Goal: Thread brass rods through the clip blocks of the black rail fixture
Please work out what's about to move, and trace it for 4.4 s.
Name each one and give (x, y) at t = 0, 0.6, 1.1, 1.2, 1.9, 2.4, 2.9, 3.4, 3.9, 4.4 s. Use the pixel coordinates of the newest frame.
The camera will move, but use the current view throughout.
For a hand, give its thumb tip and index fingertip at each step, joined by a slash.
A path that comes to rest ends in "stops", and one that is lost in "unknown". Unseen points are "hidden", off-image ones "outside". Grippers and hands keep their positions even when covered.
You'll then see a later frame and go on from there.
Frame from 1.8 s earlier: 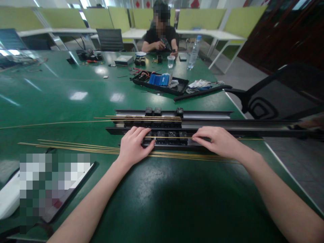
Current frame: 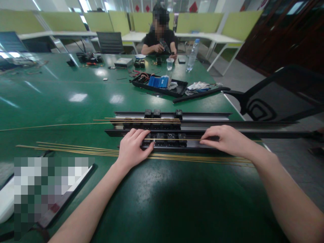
right hand: (202, 141)/(202, 143) (204, 142)/(205, 143) (207, 142)/(208, 143) (208, 142)/(209, 143) (210, 142)/(212, 143) (213, 142)/(215, 143) unknown

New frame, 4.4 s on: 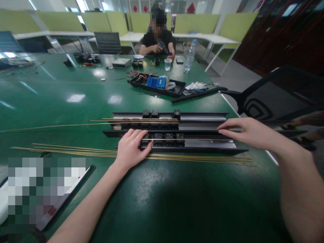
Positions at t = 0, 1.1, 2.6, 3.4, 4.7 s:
right hand: (220, 131)/(218, 131) (191, 140)/(188, 142) (193, 140)/(190, 143) (199, 139)/(198, 142) (205, 139)/(207, 142)

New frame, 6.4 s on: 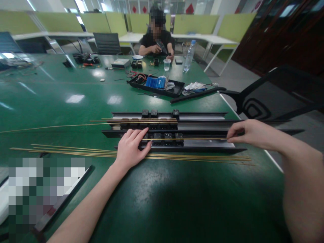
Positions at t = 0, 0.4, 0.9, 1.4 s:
right hand: (228, 141)/(228, 141) (232, 141)/(232, 142) (235, 140)/(235, 143) (229, 135)/(228, 135)

